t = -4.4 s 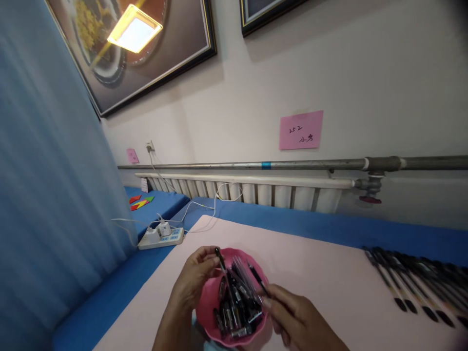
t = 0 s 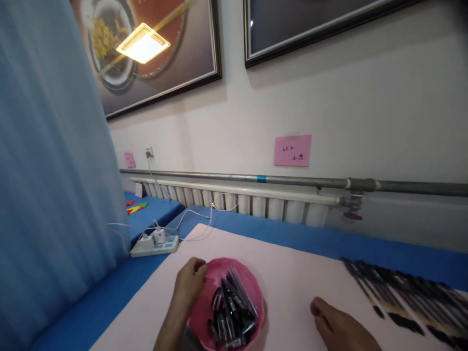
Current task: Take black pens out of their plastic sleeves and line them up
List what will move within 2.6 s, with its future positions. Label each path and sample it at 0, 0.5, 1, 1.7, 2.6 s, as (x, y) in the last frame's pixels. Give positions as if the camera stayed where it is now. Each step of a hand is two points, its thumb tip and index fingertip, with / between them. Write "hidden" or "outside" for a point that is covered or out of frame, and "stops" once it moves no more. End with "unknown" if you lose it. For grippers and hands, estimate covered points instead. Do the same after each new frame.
left hand: (204, 267)/(207, 266) (214, 292)/(216, 288) (214, 286)/(213, 288) (227, 287)/(224, 291) (276, 304)/(272, 308)
right hand: (319, 312)/(310, 315) (315, 310)/(309, 314) (315, 310)/(308, 313) (316, 312)/(313, 321) (282, 319)/(273, 306)

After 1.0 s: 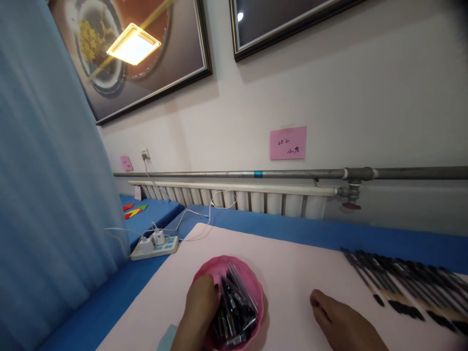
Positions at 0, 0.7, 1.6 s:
left hand: (215, 284)/(214, 286) (227, 285)/(225, 289) (276, 299)/(272, 303)
right hand: (316, 302)/(309, 306) (317, 304)/(314, 313) (282, 313)/(273, 301)

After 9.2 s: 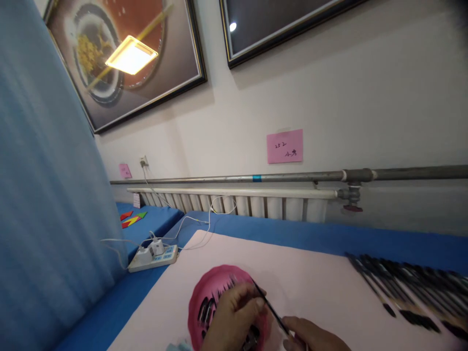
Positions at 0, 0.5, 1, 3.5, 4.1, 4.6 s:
black pen with clear barrel: (279, 320) (305, 308) (305, 300) (283, 335) (306, 306) (305, 306)
left hand: (261, 297)/(263, 298) (209, 288)/(212, 292) (208, 314)/(213, 318) (278, 309)/(276, 318) (216, 296)/(220, 294) (221, 298)/(223, 299)

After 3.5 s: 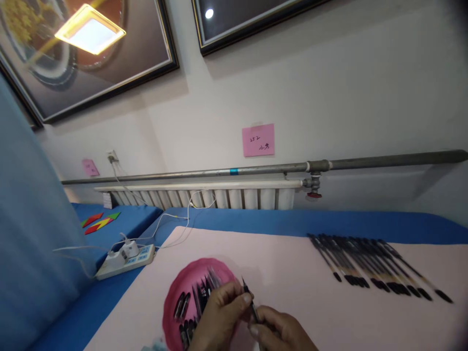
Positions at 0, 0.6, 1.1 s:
black pen with clear barrel: (254, 313) (275, 283) (274, 283)
left hand: (250, 291)/(248, 299) (194, 288)/(198, 285) (200, 288)/(202, 289)

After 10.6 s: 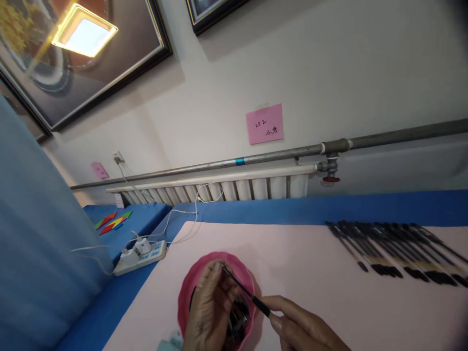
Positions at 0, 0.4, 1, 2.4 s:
left hand: (222, 264)/(221, 264) (245, 274)/(245, 277) (260, 290)/(257, 289) (231, 269)/(233, 274)

